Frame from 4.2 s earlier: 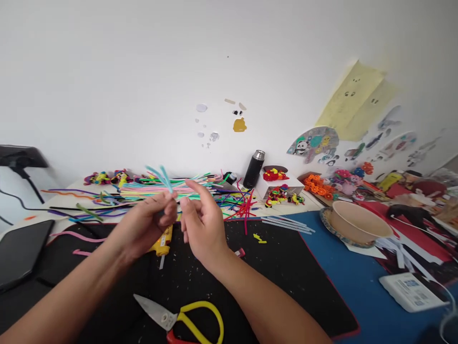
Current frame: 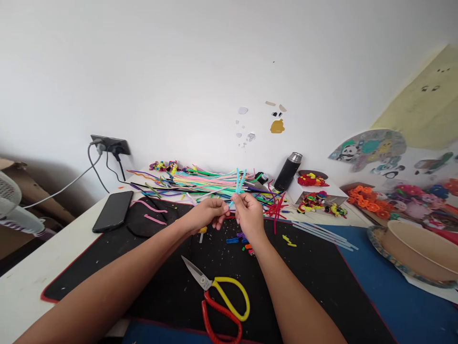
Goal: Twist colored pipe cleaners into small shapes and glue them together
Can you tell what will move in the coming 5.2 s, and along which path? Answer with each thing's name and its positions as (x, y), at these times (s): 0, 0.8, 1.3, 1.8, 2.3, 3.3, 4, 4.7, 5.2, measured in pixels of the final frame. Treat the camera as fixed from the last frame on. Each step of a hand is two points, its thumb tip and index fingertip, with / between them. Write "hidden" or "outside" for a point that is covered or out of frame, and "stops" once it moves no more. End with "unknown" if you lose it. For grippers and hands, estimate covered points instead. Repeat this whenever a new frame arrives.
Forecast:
light blue pipe cleaner piece: (238, 187) (239, 193) (238, 192) (232, 194) (230, 198) (226, 193) (221, 202) stops
left hand: (234, 209)/(226, 216) (232, 211)/(224, 219) (225, 194)/(225, 194) (220, 192)/(221, 194) (217, 194)/(219, 192) (227, 197)/(223, 204) (224, 203)/(226, 205) (224, 192)/(216, 197) (229, 195)/(220, 199)
right hand: (233, 193)/(234, 205) (239, 190)/(237, 197) (239, 190)/(240, 200) (232, 193)/(229, 201) (225, 199)/(221, 196) (225, 198)/(224, 211) (217, 208)/(217, 220) (224, 197)/(222, 201) (217, 206)/(218, 210)

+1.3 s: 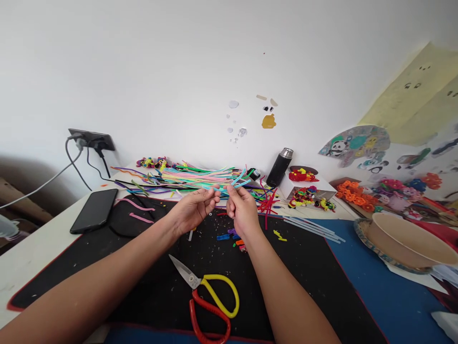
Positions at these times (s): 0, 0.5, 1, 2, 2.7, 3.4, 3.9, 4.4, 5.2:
light blue pipe cleaner piece: (228, 188) (222, 190) (220, 194) (215, 189) (209, 198) (207, 192) (210, 194) (212, 195) (208, 191)
left hand: (215, 191)/(214, 190) (210, 188)/(211, 190) (207, 190)/(208, 188) (215, 193)/(212, 201) (212, 199)/(214, 202) (213, 188)/(205, 193) (217, 190)/(209, 196) (217, 191)/(208, 197) (212, 189)/(206, 195)
right hand: (228, 185)/(230, 196) (221, 189)/(219, 197) (214, 194)/(211, 193) (214, 194)/(213, 207) (205, 204)/(205, 217) (213, 193)/(211, 197) (206, 202)/(208, 207) (209, 202)/(210, 209) (209, 201)/(206, 211)

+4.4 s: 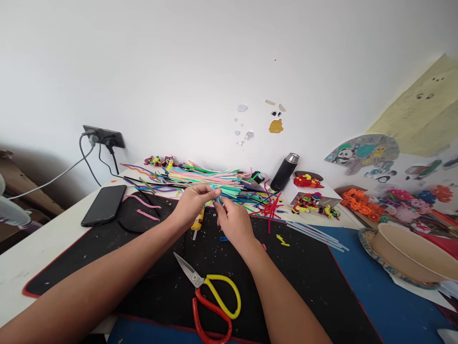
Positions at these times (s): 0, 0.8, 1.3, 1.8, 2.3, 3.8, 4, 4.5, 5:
light blue pipe cleaner piece: (218, 196) (215, 192) (214, 195) (214, 196) (213, 192) (215, 203) (217, 203) (220, 205) (218, 210)
left hand: (223, 192)/(215, 198) (219, 190)/(213, 196) (220, 195)/(214, 199) (216, 199)/(212, 199) (219, 194)/(210, 199) (221, 210)/(212, 215) (222, 209)/(214, 216) (225, 211)/(219, 217) (217, 214)/(212, 220)
right hand: (215, 203)/(215, 210) (215, 202)/(211, 212) (214, 203)/(212, 216) (212, 205)/(210, 218) (214, 202)/(215, 212) (219, 201)/(219, 209) (220, 200)/(221, 210) (221, 197)/(223, 208) (219, 201)/(218, 207)

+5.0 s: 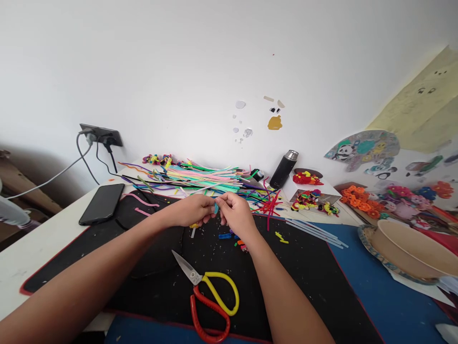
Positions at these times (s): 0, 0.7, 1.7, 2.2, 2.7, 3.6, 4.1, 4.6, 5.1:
light blue pipe cleaner piece: (216, 207) (218, 200) (219, 197) (221, 191) (221, 193) (218, 198) stops
left hand: (215, 212)/(210, 217) (224, 206)/(213, 215) (222, 195)/(216, 203) (220, 190)/(215, 197) (217, 194)/(219, 198) (220, 197)/(217, 197) (218, 199)/(211, 204) stops
right hand: (217, 198)/(216, 204) (220, 194)/(221, 203) (223, 191)/(222, 200) (230, 186)/(225, 193) (223, 189)/(221, 197) (219, 195)/(220, 201) stops

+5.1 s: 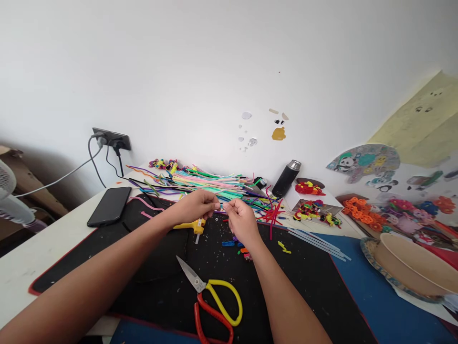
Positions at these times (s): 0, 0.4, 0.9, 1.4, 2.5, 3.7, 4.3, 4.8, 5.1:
light blue pipe cleaner piece: (221, 205) (218, 207) (218, 206) (216, 208) (230, 220) (237, 232) (235, 232) stops
left hand: (224, 207)/(215, 212) (223, 209)/(213, 212) (221, 207)/(216, 213) (216, 210)/(217, 214) (224, 221)/(221, 222) (236, 236)/(229, 231) (240, 233)/(230, 229) (211, 193)/(210, 195) (221, 196)/(224, 195)
right hand: (224, 202)/(226, 212) (222, 203)/(225, 212) (224, 202)/(228, 212) (219, 206)/(223, 216) (251, 189)/(246, 200) (247, 191)/(241, 203) (242, 193)/(238, 204) (246, 191)/(241, 202) (247, 190)/(242, 201)

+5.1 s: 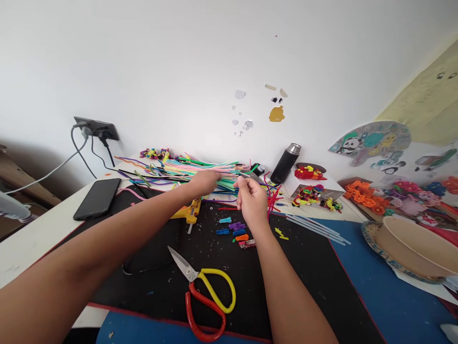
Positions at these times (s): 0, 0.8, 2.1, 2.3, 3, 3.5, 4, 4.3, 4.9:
left hand: (215, 185)/(219, 183) (223, 183)/(224, 184) (248, 176)/(247, 176) (251, 181)/(254, 182) (194, 144)/(195, 144) (133, 174)/(136, 174) (142, 173)/(143, 175) (156, 180)/(157, 182) (158, 161)/(156, 165)
right hand: (239, 176)/(235, 188) (236, 178)/(231, 189) (205, 196)/(207, 197) (204, 199)/(207, 203) (202, 205)/(204, 209) (199, 208)/(202, 214) stops

